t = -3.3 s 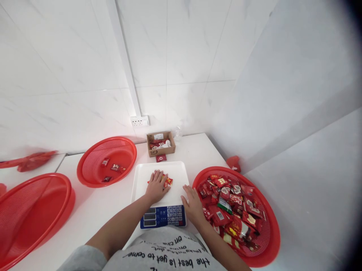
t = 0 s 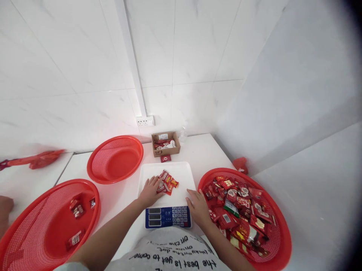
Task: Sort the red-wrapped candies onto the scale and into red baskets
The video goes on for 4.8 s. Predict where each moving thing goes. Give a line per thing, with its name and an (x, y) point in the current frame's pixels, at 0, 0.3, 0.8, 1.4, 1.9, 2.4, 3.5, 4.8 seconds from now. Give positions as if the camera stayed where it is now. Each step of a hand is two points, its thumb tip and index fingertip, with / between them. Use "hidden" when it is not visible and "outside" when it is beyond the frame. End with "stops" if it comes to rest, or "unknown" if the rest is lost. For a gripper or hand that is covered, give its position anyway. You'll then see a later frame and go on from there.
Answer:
red and white candy: (160, 188) (156, 183) (151, 176) (117, 155) stops
bunch of red and orange candies: (171, 184) (171, 184) (171, 184) (171, 184) (177, 190) (168, 181) (130, 164) (132, 161)
left hand: (163, 192)/(162, 178) (165, 187)/(165, 183) (150, 169)/(150, 170) (161, 172)/(155, 164) (177, 194)/(178, 186) (169, 183)/(168, 180) (134, 163)/(134, 164) (168, 199)/(167, 199)
right hand: (188, 198)/(186, 191) (188, 198)/(185, 191) (188, 198)/(185, 191) (188, 198)/(185, 191) (188, 198)/(185, 191) (188, 198)/(185, 191) (192, 195)/(192, 186) (205, 205)/(205, 194)

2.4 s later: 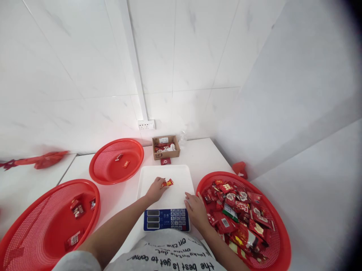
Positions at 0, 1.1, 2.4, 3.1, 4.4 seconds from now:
bunch of red and orange candies: (167, 183) (131, 165) (133, 162) stops
left hand: (168, 185)/(167, 183) (135, 165)/(134, 165) (167, 200)/(166, 201) (168, 202)/(166, 203) (168, 207)/(167, 206)
right hand: (187, 200)/(184, 194) (190, 198)/(190, 189) (204, 209)/(204, 198) (205, 207)/(207, 192) (210, 205)/(206, 196)

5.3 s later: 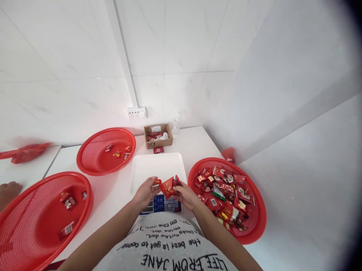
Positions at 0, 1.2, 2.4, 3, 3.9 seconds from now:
large red candy packet: (168, 187) (165, 174) (152, 175) (150, 175) hidden
small orange-red candy: (157, 181) (158, 164) stops
red candy with gold lettering: hidden hidden (192, 172) (170, 178) (169, 174)
left hand: (156, 177)/(158, 179) (174, 194)/(179, 184) (166, 196)/(171, 184) (161, 195)/(163, 185) (160, 175)/(157, 165)
right hand: (172, 188)/(170, 183) (200, 180)/(200, 169) (198, 169)/(199, 164) (175, 178)/(176, 172) (181, 188)/(177, 179)

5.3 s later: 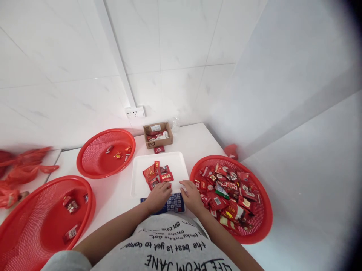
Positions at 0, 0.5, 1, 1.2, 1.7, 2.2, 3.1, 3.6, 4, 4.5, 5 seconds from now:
large red candy packet: (149, 172) (149, 172) (149, 172) (146, 172) (151, 166) stops
red candy with gold lettering: (166, 177) (166, 177) (166, 177) (166, 177) (165, 181) hidden hidden (155, 182) stops
small dark red candy: (154, 182) (154, 182) hidden hidden hidden hidden (143, 175) stops
small bright red candy: hidden hidden hidden hidden hidden hidden hidden hidden hidden (139, 207) (143, 216)
left hand: (170, 194)/(173, 192) (168, 196)/(174, 195) (163, 187)/(167, 179) (166, 176)/(158, 164) (167, 178)/(166, 166) (170, 178)/(167, 167) (163, 187)/(164, 175) (157, 192)/(157, 186) (152, 198)/(155, 196) (141, 204)/(144, 203) (147, 226)/(146, 216)
right hand: (182, 188)/(178, 183) (182, 188)/(177, 184) (182, 189)/(177, 184) (182, 189)/(177, 184) (182, 189)/(177, 185) (181, 189)/(176, 185) (181, 191)/(176, 188) (180, 191)/(175, 188) (180, 191)/(176, 189) (166, 196)/(163, 192) (148, 216)/(149, 220)

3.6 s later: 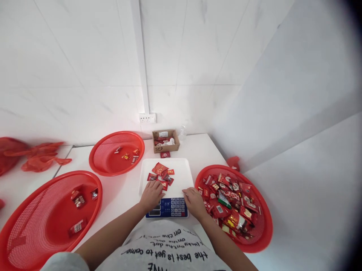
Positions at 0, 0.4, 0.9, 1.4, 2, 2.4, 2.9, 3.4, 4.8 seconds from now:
red candy with gold lettering: (163, 184) (163, 184) (163, 184) (163, 184) (159, 185) (157, 187) (154, 188) stops
small bright red candy: hidden hidden (148, 206) (151, 215) (147, 203) (147, 201) (149, 201) (150, 203) (149, 206)
left hand: (164, 193)/(164, 188) (159, 199)/(162, 198) (151, 202)/(152, 203) (156, 223)/(154, 215) (150, 204)/(150, 203) (150, 201)/(150, 202) (151, 200)/(151, 203) (153, 202)/(152, 205) (152, 206)/(150, 208)
right hand: (186, 195)/(182, 192) (186, 195)/(182, 192) (174, 198)/(170, 194) (156, 216)/(156, 219) (164, 191)/(162, 184) (165, 188)/(163, 184) (172, 185)/(171, 177) (173, 187)/(172, 177) (161, 184)/(160, 176)

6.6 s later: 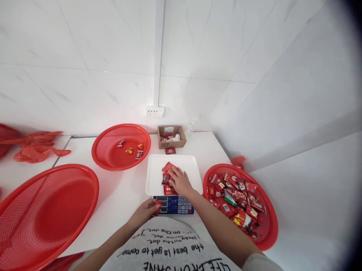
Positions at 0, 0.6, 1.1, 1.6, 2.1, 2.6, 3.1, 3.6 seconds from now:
large red candy packet: (169, 167) (171, 168) (173, 164) (175, 166) (175, 166) (175, 166) (173, 164) (183, 169)
red candy with gold lettering: (170, 190) (167, 192) (166, 180) (169, 181) (169, 181) (169, 181) (167, 181) (168, 177)
small dark red candy: (166, 179) (164, 182) (166, 177) (168, 172) (168, 172) (168, 172) (166, 173) (173, 169)
right hand: (170, 180)/(168, 171) (166, 192)/(162, 180) (167, 179)/(166, 170) (186, 182)/(183, 176) (176, 187)/(176, 179) (182, 182)/(179, 174) (170, 185)/(167, 171) (171, 181)/(174, 169)

